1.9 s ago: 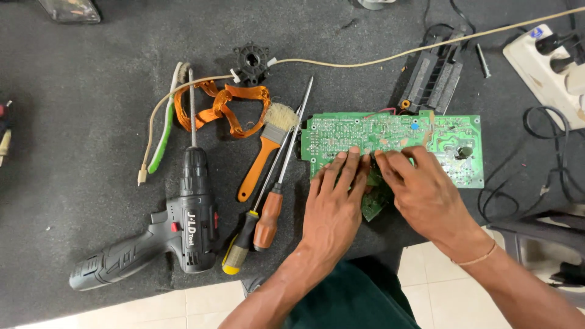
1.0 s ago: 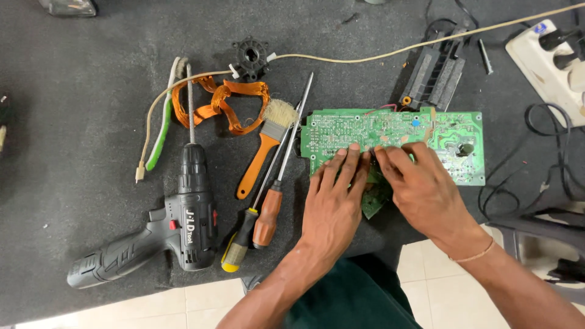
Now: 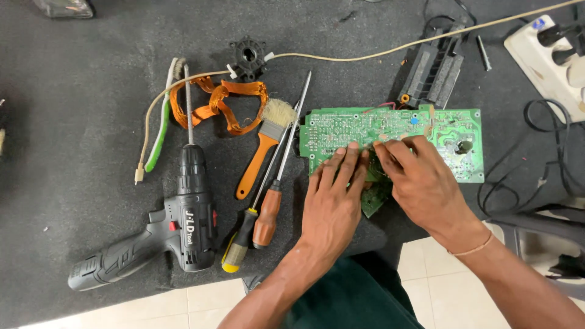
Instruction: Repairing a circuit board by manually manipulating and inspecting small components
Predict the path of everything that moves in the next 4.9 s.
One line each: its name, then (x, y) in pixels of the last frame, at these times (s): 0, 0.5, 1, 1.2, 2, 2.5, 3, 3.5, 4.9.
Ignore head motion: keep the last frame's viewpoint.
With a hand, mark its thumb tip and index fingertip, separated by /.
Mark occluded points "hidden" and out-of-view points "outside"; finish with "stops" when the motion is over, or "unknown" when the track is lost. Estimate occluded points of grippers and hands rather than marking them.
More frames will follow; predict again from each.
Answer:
right hand: (395, 160)/(380, 147) (397, 171)/(383, 157) (393, 160)/(383, 150) (391, 158)/(381, 145) (395, 168)/(381, 154) (389, 168)/(379, 148) (391, 157)/(381, 146) (397, 169)/(387, 159) (396, 161)/(381, 150)

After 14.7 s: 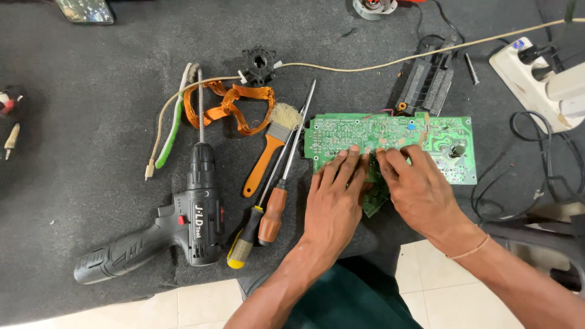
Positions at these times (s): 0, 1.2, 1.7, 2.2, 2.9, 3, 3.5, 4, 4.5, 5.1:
right hand: (393, 171)/(386, 160) (391, 167)/(381, 154) (392, 172)/(381, 160) (392, 165)/(381, 155) (393, 165)/(383, 154) (393, 160)/(381, 151) (394, 166)/(381, 156) (394, 160)/(384, 150) (398, 155)/(387, 152) (415, 163)/(419, 148)

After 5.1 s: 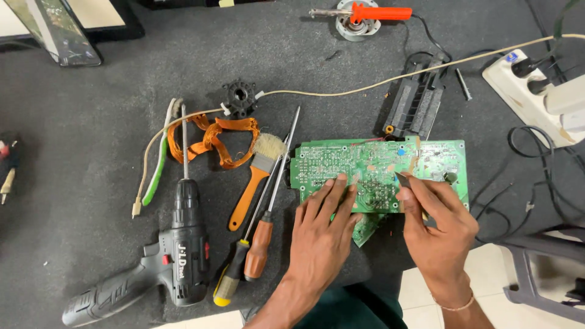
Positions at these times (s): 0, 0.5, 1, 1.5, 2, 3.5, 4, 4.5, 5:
large green circuit board: (382, 177) (396, 172) (408, 169) (414, 170) (413, 169) stops
small grey scraping blade: (402, 180) (396, 196) (374, 187) (347, 182) hidden hidden hidden hidden hidden
left hand: (359, 217)/(355, 189) (372, 216)/(369, 189) (388, 216)/(375, 188) (357, 184)/(342, 190) (351, 190)/(361, 171) (362, 179)/(364, 170) (358, 184)/(364, 170) stops
right hand: (406, 195)/(409, 179) (396, 209)/(400, 201) (376, 229)/(377, 196) (410, 211)/(406, 197) (397, 184)/(398, 166) (390, 179)/(382, 155) stops

